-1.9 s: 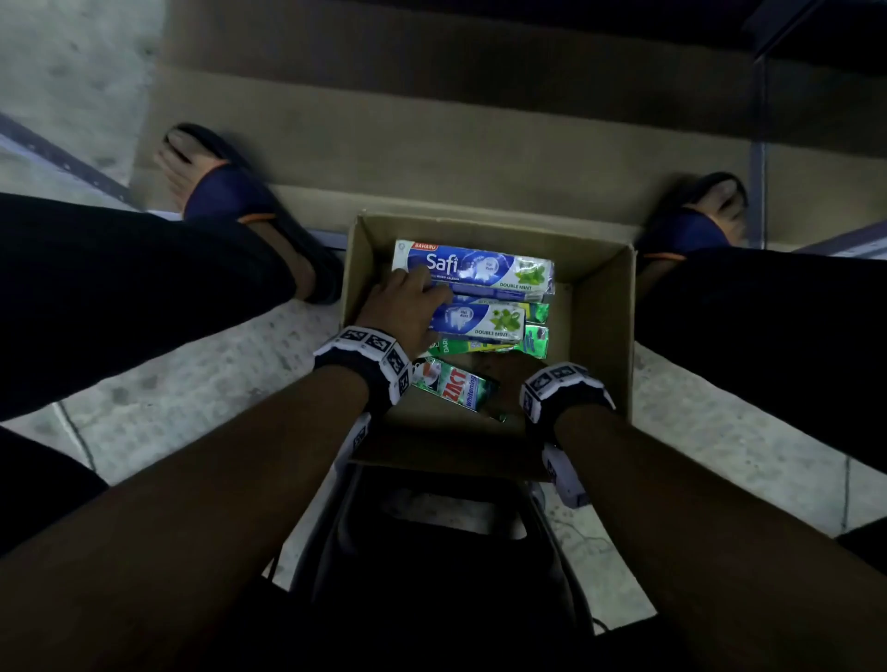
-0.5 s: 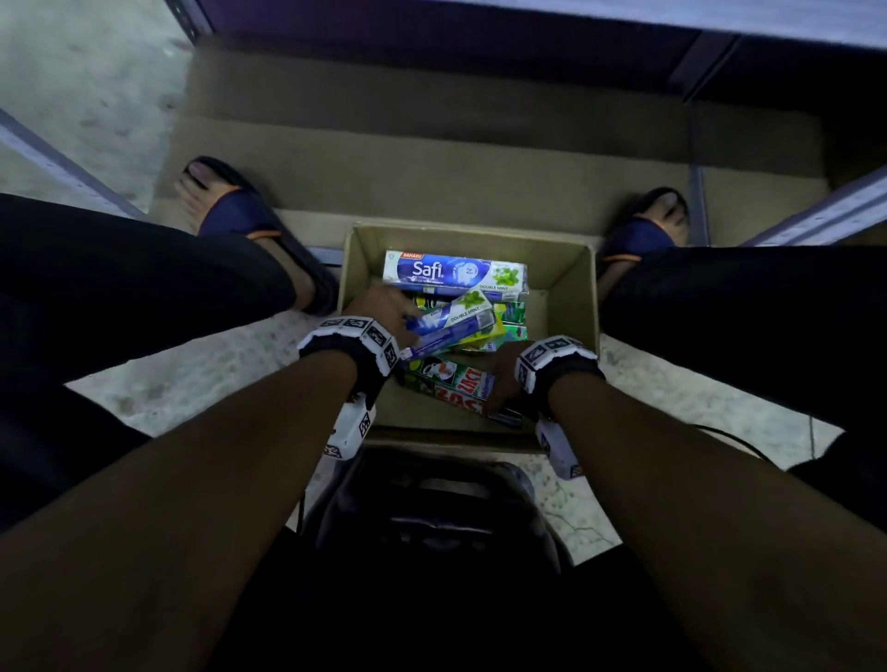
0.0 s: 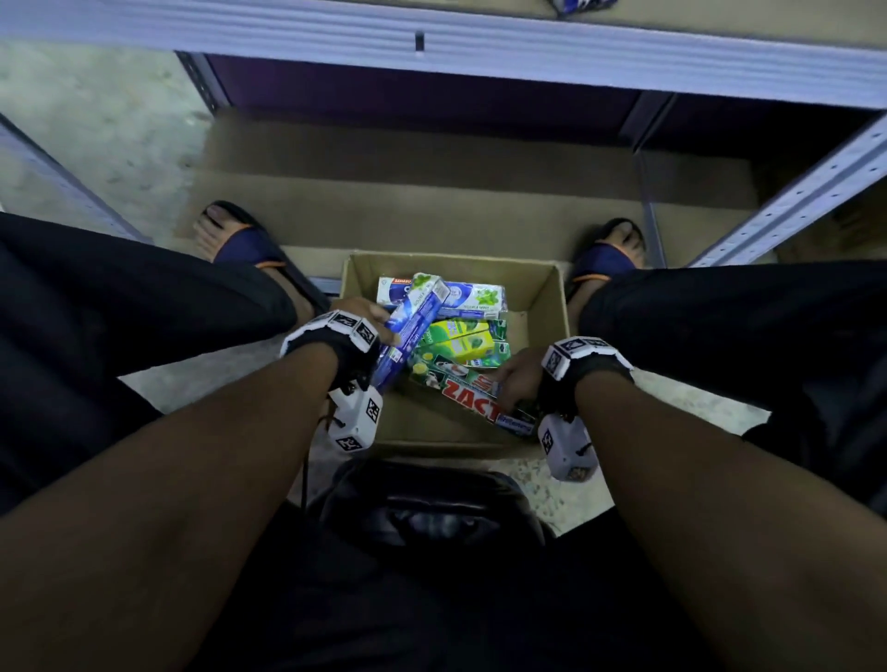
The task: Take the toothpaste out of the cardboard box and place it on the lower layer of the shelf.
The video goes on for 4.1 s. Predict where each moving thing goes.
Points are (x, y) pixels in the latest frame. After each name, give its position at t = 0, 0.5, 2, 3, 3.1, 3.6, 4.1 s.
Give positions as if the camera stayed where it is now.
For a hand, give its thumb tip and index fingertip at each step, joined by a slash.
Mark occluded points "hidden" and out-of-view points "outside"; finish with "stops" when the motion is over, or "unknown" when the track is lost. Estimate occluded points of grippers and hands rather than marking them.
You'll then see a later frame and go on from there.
blue Safi toothpaste box: (407, 330) (410, 328) (419, 326) (401, 214) (397, 187) outside outside
green Zact toothpaste box: (471, 395) (481, 336) (470, 325) (491, 224) (496, 198) outside outside
left hand: (399, 343)/(389, 325) (403, 336)/(385, 325) (428, 344)/(413, 326) (411, 242)/(383, 192) (410, 218)/(380, 161) outside outside
right hand: (498, 408)/(499, 403) (490, 371)/(498, 371) (458, 337)/(476, 322) (470, 247)/(491, 212) (476, 223)/(497, 185) outside outside

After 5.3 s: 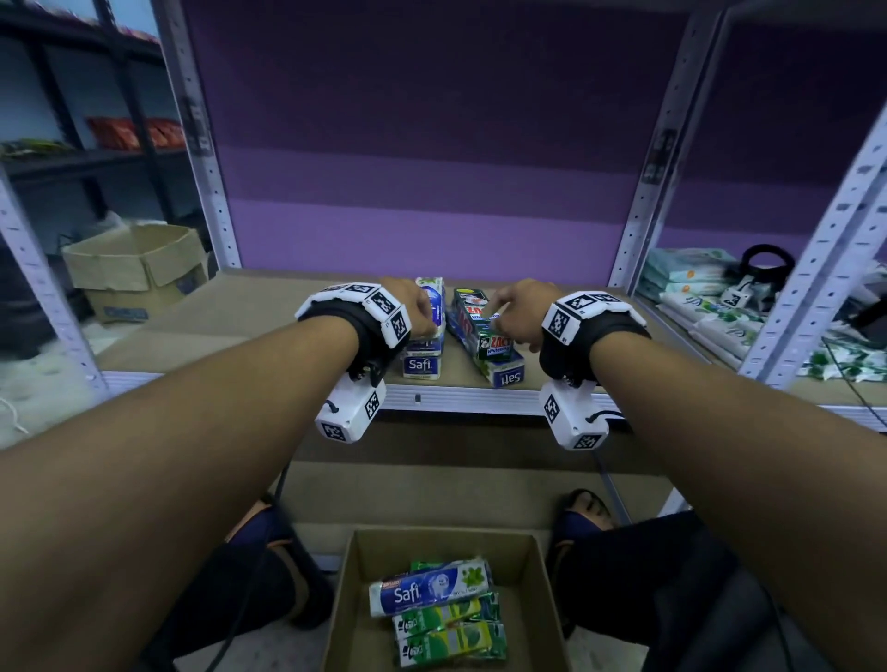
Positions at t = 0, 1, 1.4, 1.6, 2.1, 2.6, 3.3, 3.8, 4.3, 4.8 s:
blue Safi toothpaste box: (430, 316) (422, 338) stops
green Zact toothpaste box: (480, 323) (481, 342) stops
green and yellow Darlie toothpaste box: (449, 644) (449, 644) (449, 644) (449, 644) (451, 639) (449, 662) (421, 653) (407, 641) (396, 614) (403, 626)
green Zact toothpaste box: hidden hidden hidden hidden (466, 627) (462, 649) (456, 663) outside (468, 651) (462, 619)
left hand: (434, 328)/(426, 321) (419, 491)/(418, 490) (402, 558)/(405, 563) (409, 587)/(404, 577) (425, 632)/(422, 617) (431, 664)/(436, 624) (408, 663)/(401, 641) (396, 640)/(390, 639) (401, 625)/(395, 629) (409, 630)/(396, 636)
right hand: (499, 321)/(484, 319) (487, 507)/(475, 503) (486, 570)/(485, 567) (483, 595)/(483, 590) (494, 646)/(494, 619) outside/(490, 642) outside/(468, 641) outside/(493, 662) outside (479, 667)/(486, 670)

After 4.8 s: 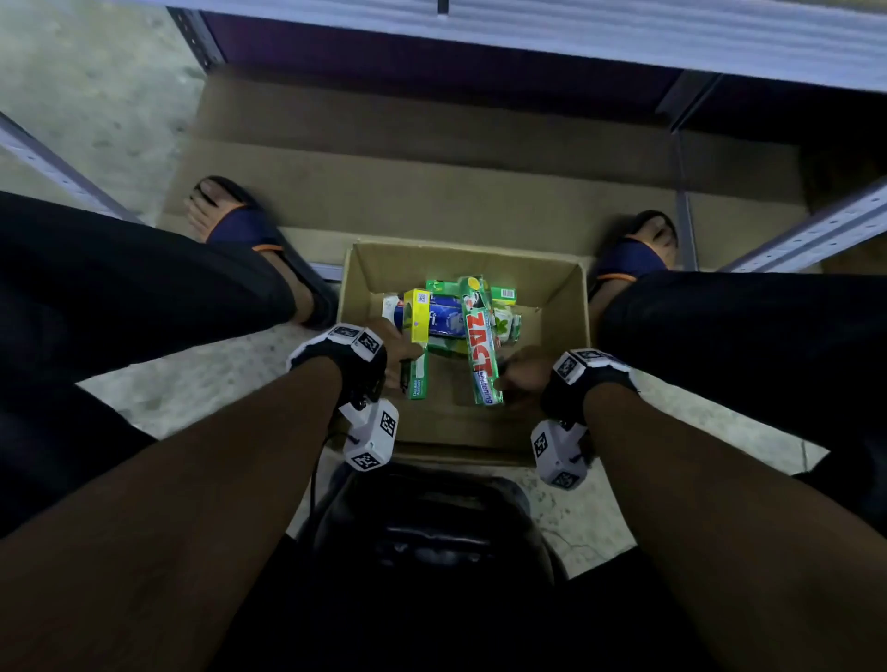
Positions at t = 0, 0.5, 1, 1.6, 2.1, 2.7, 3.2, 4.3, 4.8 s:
green and yellow Darlie toothpaste box: (417, 344) (426, 341) (425, 346) (424, 347) (428, 326) (438, 279) (425, 164) outside outside
green Zact toothpaste box: (481, 341) (485, 352) (482, 356) (483, 356) (490, 335) (515, 289) (565, 175) outside outside
left hand: (423, 350)/(410, 354) (428, 352)/(420, 346) (427, 355)/(419, 349) (427, 356)/(421, 349) (432, 342)/(428, 338) (436, 317)/(418, 287) (431, 214)/(392, 171) outside outside
right hand: (494, 383)/(500, 382) (490, 381)/(491, 383) (471, 385)/(486, 379) (459, 369)/(495, 350) (461, 358)/(484, 344) (475, 329)/(504, 299) (507, 232)/(548, 187) outside outside

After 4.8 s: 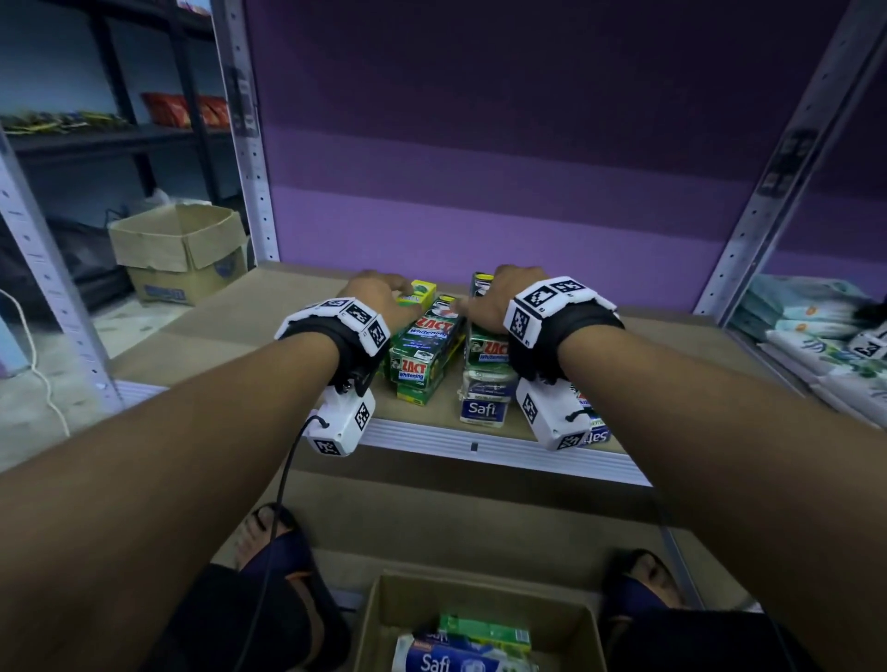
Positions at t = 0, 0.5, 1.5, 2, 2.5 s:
green and yellow Darlie toothpaste box: (410, 303) (396, 324) (402, 315) (402, 315) hidden
left hand: (428, 305)/(411, 296) (441, 303)/(428, 293) (467, 505)/(465, 480) (445, 617)/(441, 606) (439, 665)/(440, 621)
right hand: (443, 302)/(492, 300) (538, 314)/(523, 308) (538, 533)/(529, 505) (522, 642)/(518, 621) outside

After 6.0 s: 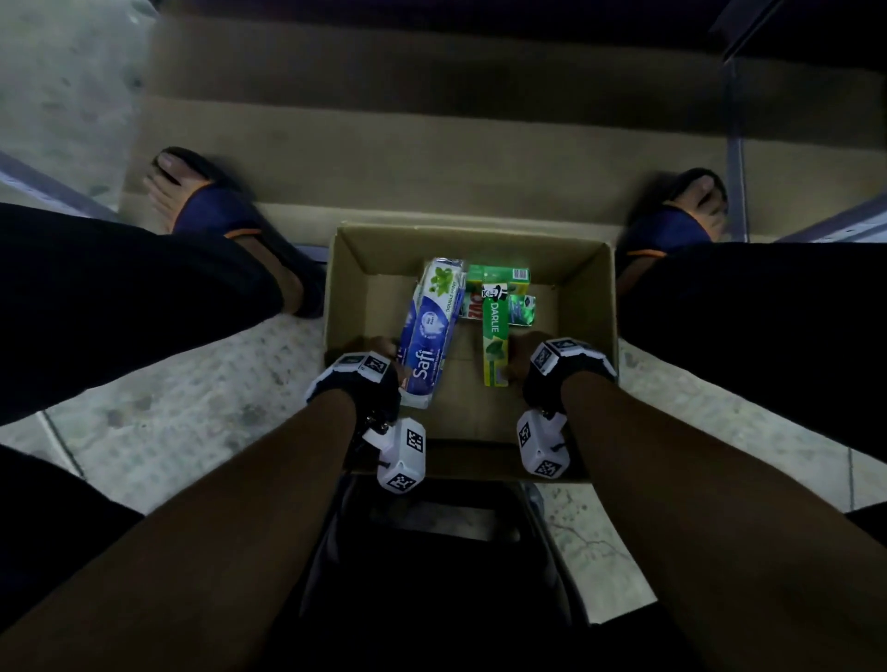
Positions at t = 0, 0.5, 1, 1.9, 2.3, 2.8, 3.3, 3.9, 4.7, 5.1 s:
blue Safi toothpaste box: hidden (432, 331) (433, 327) (428, 333) (418, 323) (407, 322) (288, 181) hidden hidden hidden
green and yellow Darlie toothpaste box: hidden (493, 337) (493, 337) (501, 327) (500, 305) (519, 289) (601, 146) hidden hidden hidden

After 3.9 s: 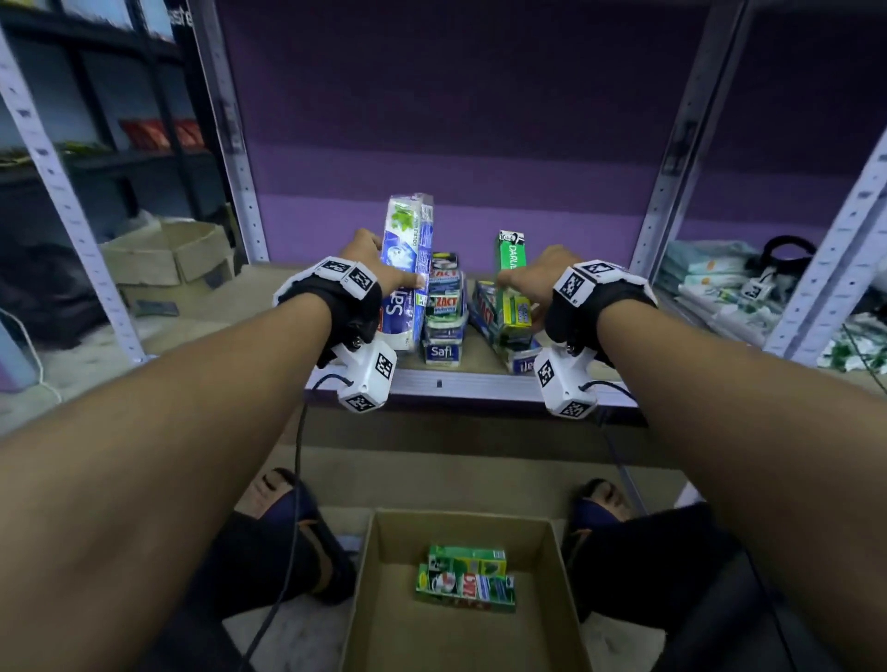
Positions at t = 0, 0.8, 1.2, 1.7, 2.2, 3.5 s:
green and yellow Darlie toothpaste box: (514, 281) (496, 293) (497, 291) (498, 295) (498, 295) hidden
left hand: (422, 278)/(382, 250) (425, 268)/(395, 269) (419, 274)/(403, 268) (435, 272)/(422, 269) (441, 344)/(435, 338) (449, 563)/(445, 539)
right hand: (487, 276)/(519, 285) (478, 276)/(510, 278) (492, 275)/(517, 282) (514, 299)/(518, 293) (512, 385)/(514, 374) (499, 594)/(514, 576)

